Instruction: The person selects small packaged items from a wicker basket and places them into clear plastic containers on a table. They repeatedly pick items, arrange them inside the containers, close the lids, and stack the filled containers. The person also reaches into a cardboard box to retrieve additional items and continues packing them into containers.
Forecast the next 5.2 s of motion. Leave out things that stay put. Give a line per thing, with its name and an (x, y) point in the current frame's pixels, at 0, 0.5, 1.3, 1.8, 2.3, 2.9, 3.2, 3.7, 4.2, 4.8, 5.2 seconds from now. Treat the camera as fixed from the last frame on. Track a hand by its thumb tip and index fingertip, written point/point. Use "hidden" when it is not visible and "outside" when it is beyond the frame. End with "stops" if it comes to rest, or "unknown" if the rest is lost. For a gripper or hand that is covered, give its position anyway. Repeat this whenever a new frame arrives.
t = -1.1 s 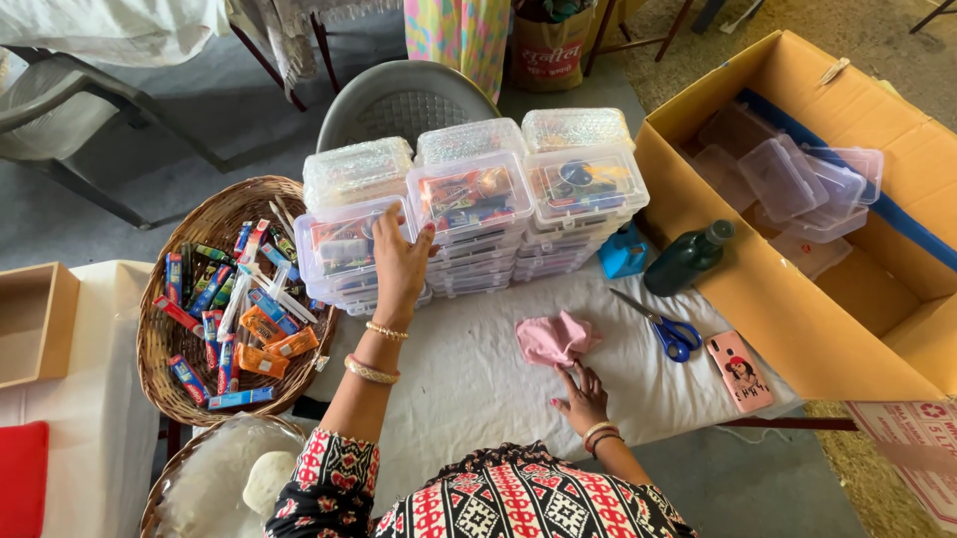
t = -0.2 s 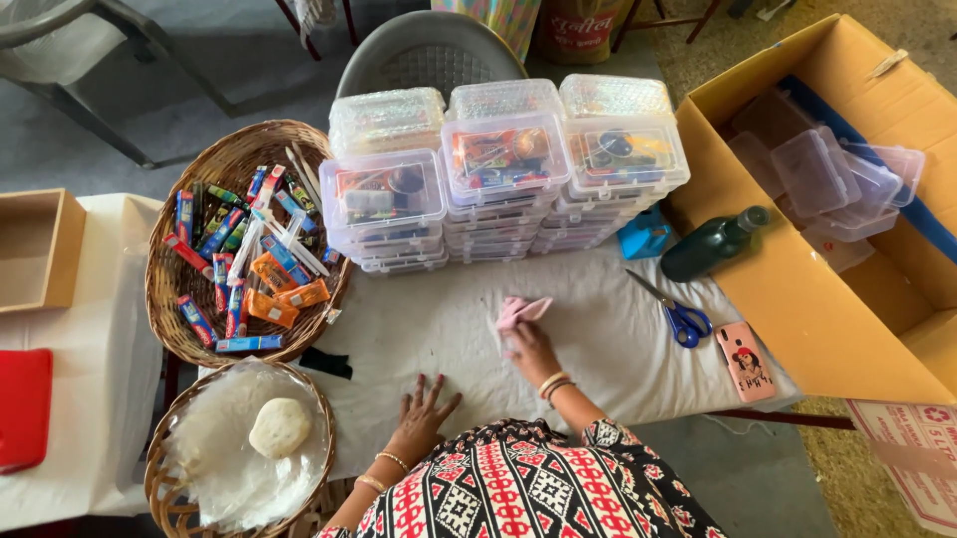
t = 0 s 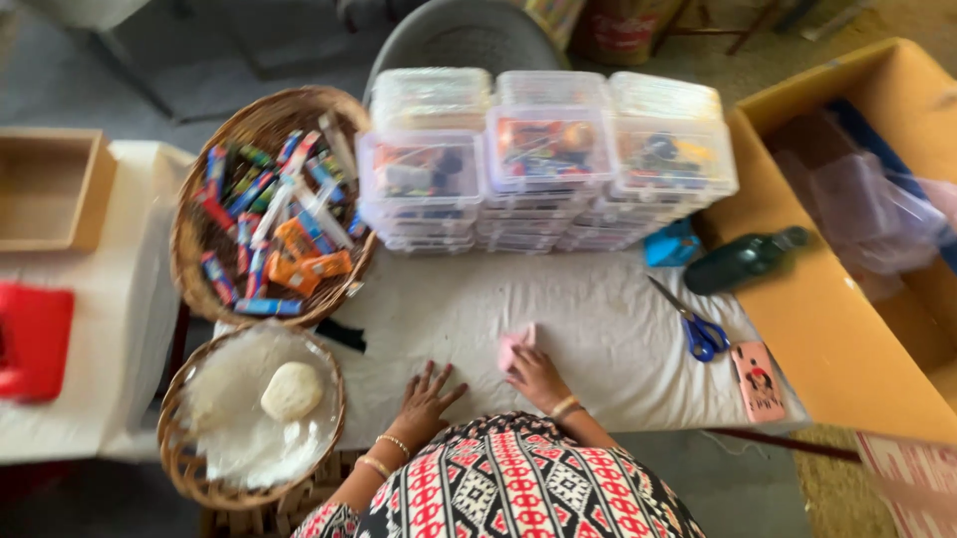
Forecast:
pink cloth: (516, 347) (638, 372) (611, 381) (675, 365) (849, 408) (892, 250) (745, 239) (752, 250) (937, 304) (656, 348) (552, 340)
empty clear plastic container: hidden hidden hidden hidden (779, 183) (779, 183) (779, 183) (767, 194) outside (591, 357) (553, 394)
left hand: (446, 429)/(465, 385) (437, 444)/(440, 408) (443, 423)/(442, 405) (541, 360)/(547, 347) (513, 372)/(541, 354) (509, 387)/(532, 358) (518, 410)/(542, 364) (526, 406)/(550, 361) (551, 403)/(562, 368) (554, 370)/(540, 337) (533, 381)/(523, 344)
right hand: (509, 379)/(514, 361) (626, 373)/(640, 363) (616, 364)/(618, 363) (718, 364)/(706, 359) (874, 398)/(886, 400) (913, 218)/(918, 212) (761, 203)/(762, 197) (758, 221)/(769, 213) outside (664, 337)/(662, 323) (547, 367)/(539, 343)

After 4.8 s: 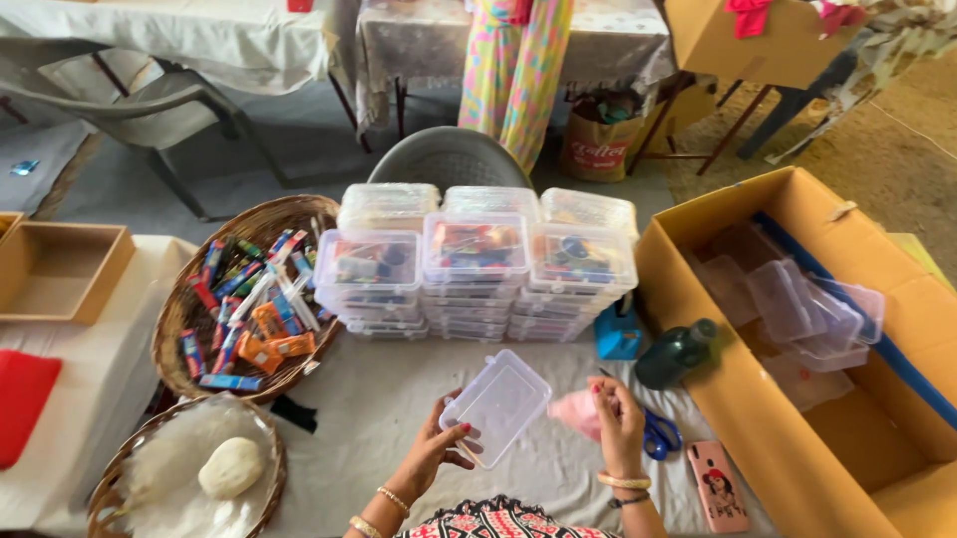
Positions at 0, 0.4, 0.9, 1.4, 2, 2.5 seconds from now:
pink cloth: (576, 411) (467, 393) (486, 393) (447, 434) (478, 368) (457, 387)
empty clear plastic container: (496, 408) (454, 442) (449, 439) (430, 356) (427, 399) (415, 405)
left hand: (469, 424)/(465, 393) (453, 438)/(451, 401) (438, 446)/(450, 408) (424, 399)/(410, 361) (413, 413)/(411, 377) (417, 415)/(428, 378)
right hand: (580, 398)/(582, 386) (458, 419)/(454, 394) (497, 384)/(497, 385) (452, 413)/(438, 419) (466, 367)/(468, 347) (442, 391)/(448, 357)

